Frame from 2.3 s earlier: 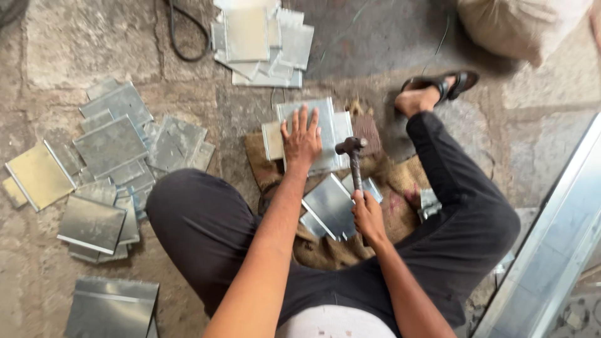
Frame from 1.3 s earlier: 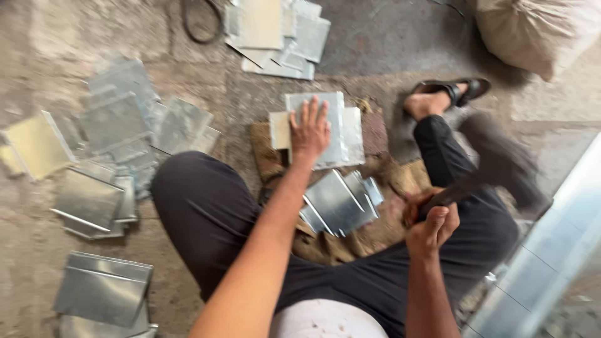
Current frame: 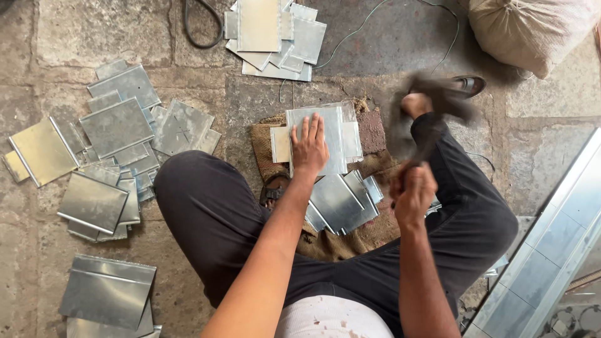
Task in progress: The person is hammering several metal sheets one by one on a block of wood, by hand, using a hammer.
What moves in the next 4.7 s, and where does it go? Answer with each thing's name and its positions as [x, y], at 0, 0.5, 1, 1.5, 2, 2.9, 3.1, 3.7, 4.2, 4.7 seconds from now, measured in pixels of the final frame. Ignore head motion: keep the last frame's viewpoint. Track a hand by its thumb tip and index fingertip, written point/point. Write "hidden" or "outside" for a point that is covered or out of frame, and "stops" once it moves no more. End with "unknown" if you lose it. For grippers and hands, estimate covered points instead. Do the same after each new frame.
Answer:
ball-peen hammer: [430, 136] [386, 137] [363, 129] [380, 156] [377, 160] [376, 149] stops
metal sheet with side tabs: [316, 142] [316, 142] [316, 143] [317, 143] [312, 127] [277, 2] stops
metal sheet with side tabs: [336, 201] [336, 201] [336, 201] [336, 201] [336, 201] [336, 201] [337, 200] [343, 204] [346, 116] [323, 125]
left hand: [321, 139]/[319, 116] [321, 141]/[319, 119] [322, 143]/[319, 120] [308, 129]/[297, 110] [267, 111]/[271, 116] [345, 205]/[337, 192] [327, 201]/[314, 169] [339, 192]/[335, 188] [321, 130]/[326, 127] [321, 162]/[324, 159]
right hand: [413, 171]/[398, 175] [385, 167]/[377, 180] [365, 148]/[364, 158] [369, 173]/[375, 184] [364, 173]/[369, 185] [363, 172]/[374, 167] [368, 168]/[378, 163] [403, 157]/[401, 153] [399, 157]/[393, 156] [380, 160]/[379, 160]

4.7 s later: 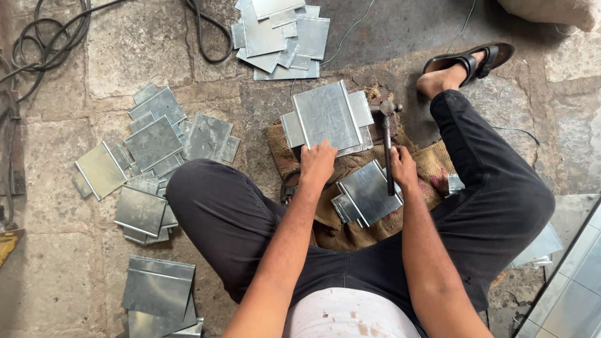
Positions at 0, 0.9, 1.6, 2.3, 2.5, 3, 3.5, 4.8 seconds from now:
ball-peen hammer: [387, 139] [407, 114] [477, 157] [465, 142] [547, 248] [482, 128] [375, 137] [369, 149]
left hand: [329, 153]/[333, 150] [333, 108]/[329, 88] [331, 109]/[330, 89] [330, 109]/[329, 88] [330, 110]/[330, 89] [330, 111]/[329, 89] [330, 113]/[329, 91] [331, 119]/[325, 96]
right hand: [393, 145]/[393, 147] [395, 152]/[397, 150] [448, 192]/[423, 184] [442, 187]/[419, 185] [477, 215]/[455, 192] [455, 176]/[433, 176] [384, 174]/[379, 187] [382, 170]/[378, 185]

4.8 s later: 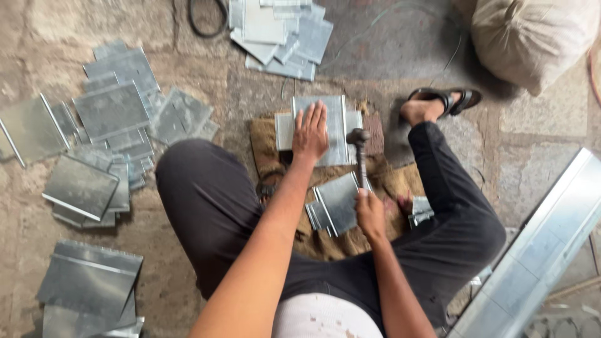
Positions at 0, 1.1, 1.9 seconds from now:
ball-peen hammer: [361, 164] [553, 255] [510, 233]
left hand: [325, 126]/[323, 102] [323, 131]/[325, 114] [323, 128]/[322, 105]
right hand: [369, 186]/[361, 199] [495, 241]/[471, 208] [440, 210]/[424, 192]

